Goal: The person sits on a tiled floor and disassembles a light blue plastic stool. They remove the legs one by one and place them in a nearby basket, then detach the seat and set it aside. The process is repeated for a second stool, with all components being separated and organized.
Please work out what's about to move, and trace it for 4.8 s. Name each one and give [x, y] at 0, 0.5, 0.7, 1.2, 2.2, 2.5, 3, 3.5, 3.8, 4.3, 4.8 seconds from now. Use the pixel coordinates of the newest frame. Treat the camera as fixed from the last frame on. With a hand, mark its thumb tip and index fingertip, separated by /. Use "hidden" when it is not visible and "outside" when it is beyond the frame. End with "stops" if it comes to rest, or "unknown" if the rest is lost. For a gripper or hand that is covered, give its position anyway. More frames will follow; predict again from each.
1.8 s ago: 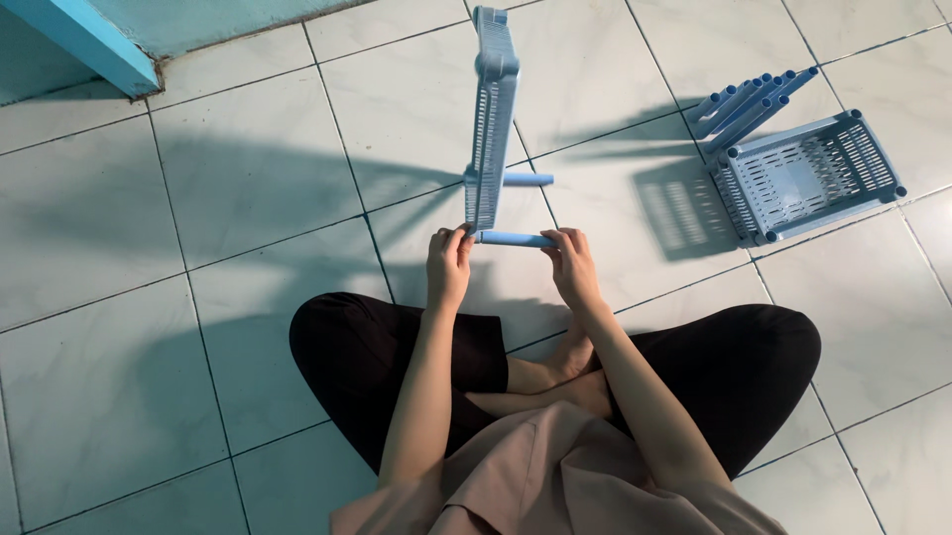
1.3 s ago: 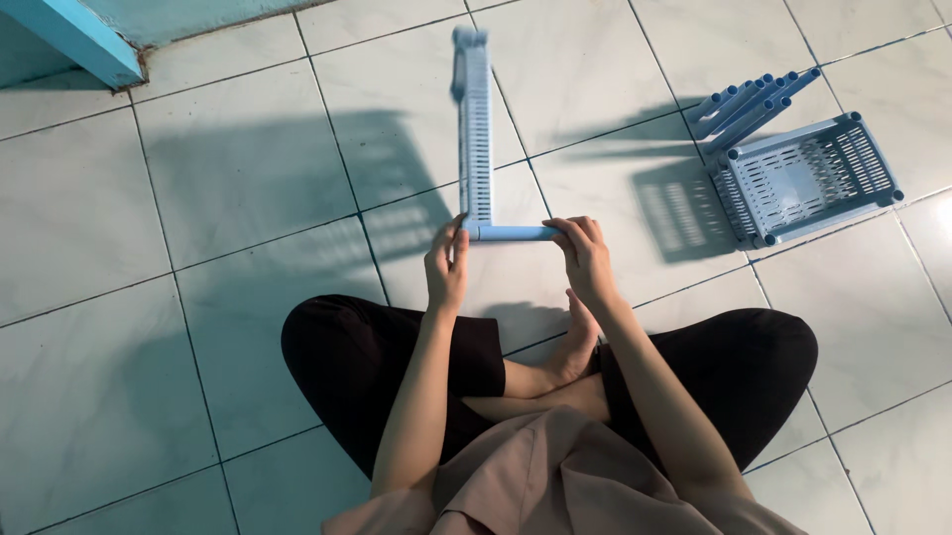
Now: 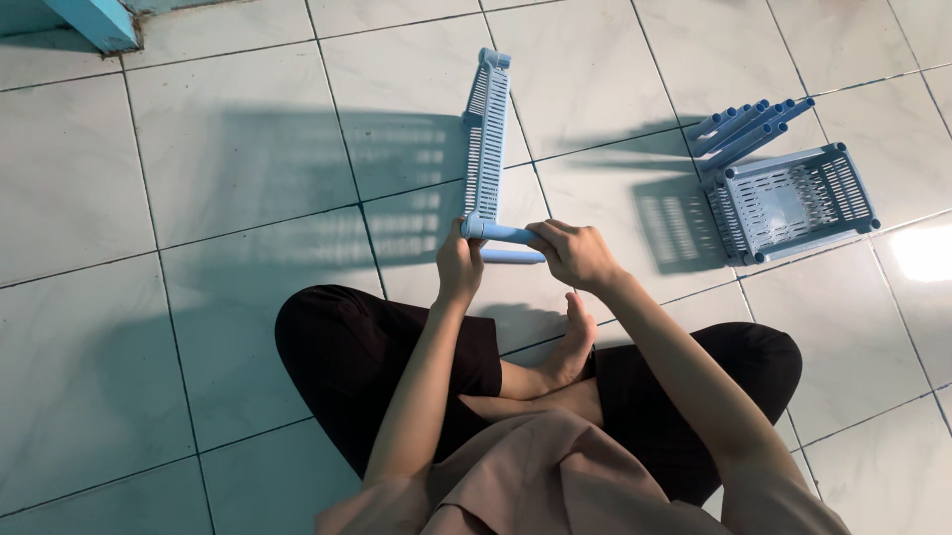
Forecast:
blue plastic tube leg: [522, 236] [549, 260] [568, 261] [627, 262] [753, 276] [888, 183] [782, 138] [772, 133] [770, 134] [765, 139] [765, 139]
left hand: [478, 231]/[474, 221] [475, 227]/[469, 220] [476, 226]/[471, 224] [490, 240]/[463, 224] [661, 285]/[661, 255] [648, 286]/[648, 258] stops
right hand: [534, 241]/[531, 231] [557, 246]/[550, 275] [579, 255]/[569, 279] [628, 267]/[620, 242] [783, 278]/[781, 271] [918, 178]/[927, 176] [794, 137]/[815, 126] [777, 132]/[798, 118] [774, 134]/[796, 117] [769, 141]/[800, 120] [772, 187]/[825, 160]

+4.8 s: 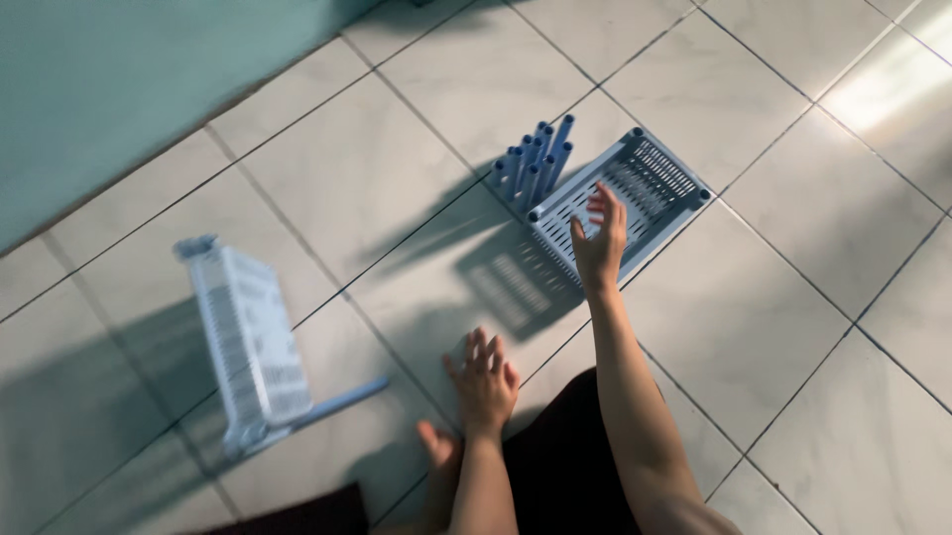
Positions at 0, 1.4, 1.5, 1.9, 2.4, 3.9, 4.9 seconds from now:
light blue slotted plastic tray: [247, 342] [243, 324] [233, 336] [205, 368] [237, 386] [209, 367] [294, 379]
blue plastic tube leg: [348, 398] [334, 409] [326, 415] [303, 432] [327, 435] [404, 409] [466, 371]
left hand: [509, 365]/[496, 336] [284, 430]/[258, 421] [279, 446]/[237, 434] [248, 465]/[215, 440] [272, 445]/[268, 437] [191, 459]/[213, 438] [333, 419]/[338, 409]
right hand: [570, 220]/[598, 184] [318, 424]/[314, 406] [312, 426]/[305, 408] [293, 437]/[276, 426] [306, 452]/[313, 423] [403, 412]/[399, 384] [475, 376]/[477, 342]

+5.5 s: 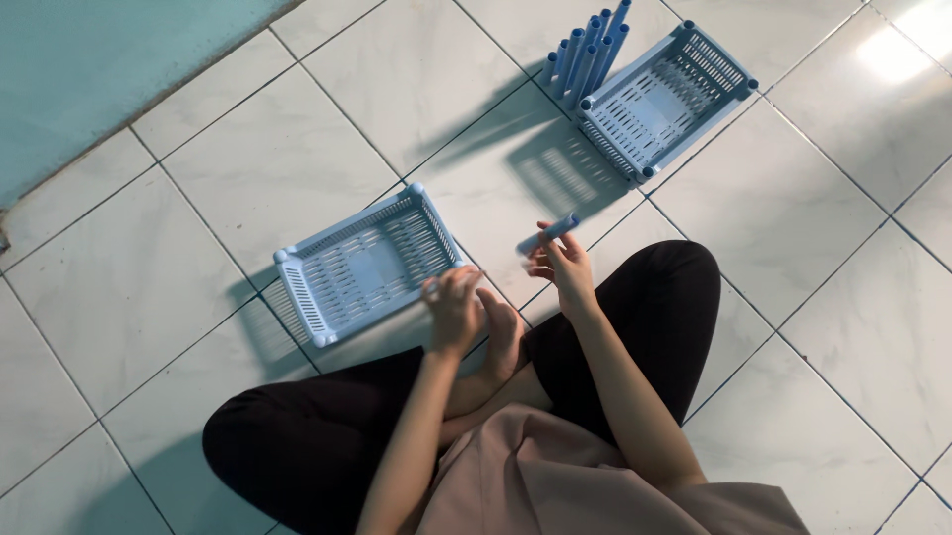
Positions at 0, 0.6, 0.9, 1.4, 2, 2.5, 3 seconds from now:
blue plastic tube leg: [547, 235] [682, 121] [690, 2] [636, 23] [629, 27] [629, 30] [624, 34]
left hand: [474, 290]/[482, 266] [550, 238]/[537, 208] [545, 238]/[532, 206] [543, 247]/[532, 216] stops
right hand: [544, 237]/[538, 226] [669, 130]/[685, 112] [686, 11]/outside [632, 35]/[646, 13] [626, 42]/[638, 21] [624, 47]/[641, 21] [684, 23]/outside

